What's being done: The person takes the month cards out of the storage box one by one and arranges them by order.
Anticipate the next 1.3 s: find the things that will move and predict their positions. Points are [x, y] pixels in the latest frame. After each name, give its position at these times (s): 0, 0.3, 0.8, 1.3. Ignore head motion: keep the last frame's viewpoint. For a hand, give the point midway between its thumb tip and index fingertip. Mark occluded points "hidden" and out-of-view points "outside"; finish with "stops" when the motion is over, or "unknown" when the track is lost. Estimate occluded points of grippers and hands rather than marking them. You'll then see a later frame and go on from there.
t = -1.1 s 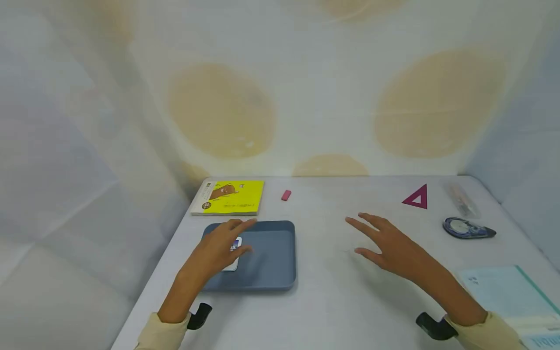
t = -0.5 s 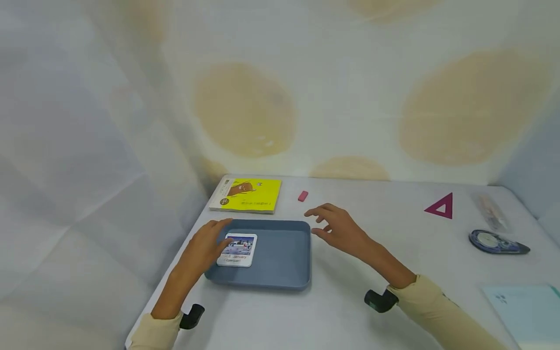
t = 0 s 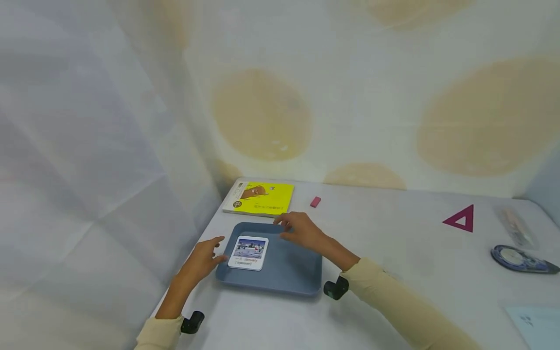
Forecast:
right hand: [278, 230] [267, 237] [262, 243] [261, 237]

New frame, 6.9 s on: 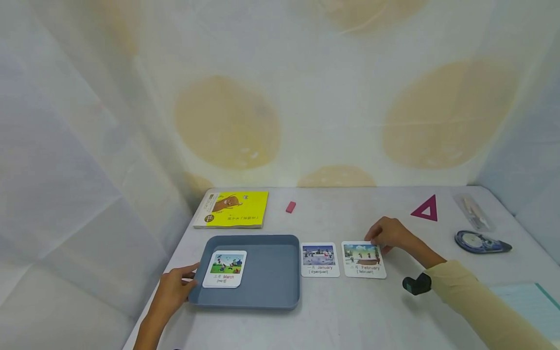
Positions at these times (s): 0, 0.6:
right hand: [370, 243] [329, 227]

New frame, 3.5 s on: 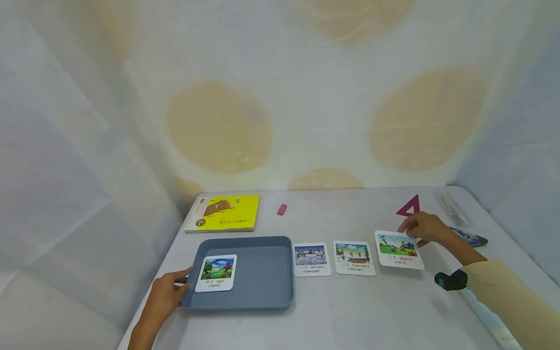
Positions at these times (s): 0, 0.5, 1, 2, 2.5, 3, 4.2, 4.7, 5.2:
April card with spring landscape: [216, 273] [216, 273] [216, 273] [216, 273] [216, 273] [217, 271] [223, 265] [296, 248] [321, 295]
right hand: [404, 234] [401, 241] [385, 228] [238, 253] [235, 259] [233, 258] [235, 243] [309, 228] [335, 272]

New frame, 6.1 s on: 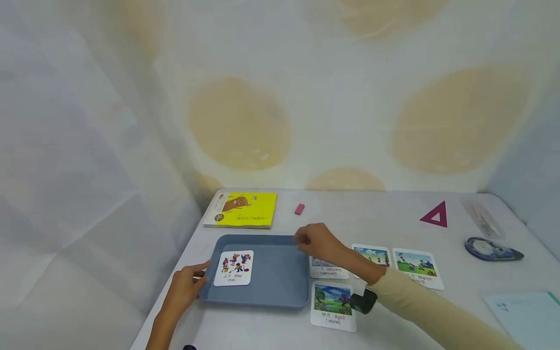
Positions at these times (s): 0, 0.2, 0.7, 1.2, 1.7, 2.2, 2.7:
May card with cartoon children: [234, 267] [234, 267] [234, 267] [234, 270] [235, 271] [237, 270] [288, 247]
right hand: [297, 245] [267, 245] [245, 260] [247, 252] [250, 258] [250, 250] [300, 229]

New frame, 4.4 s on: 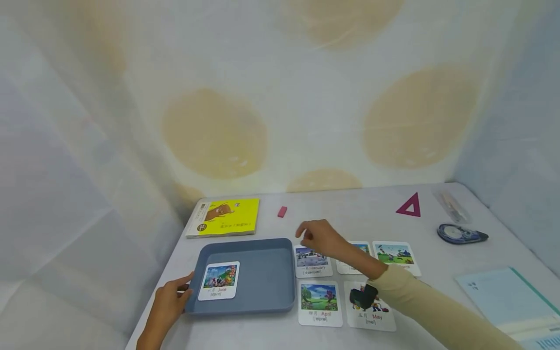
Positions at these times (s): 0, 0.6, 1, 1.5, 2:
June card with colorful outdoor scene: [219, 281] [219, 281] [219, 280] [225, 282] [273, 256]
right hand: [300, 241] [236, 264] [234, 268] [236, 258] [285, 231]

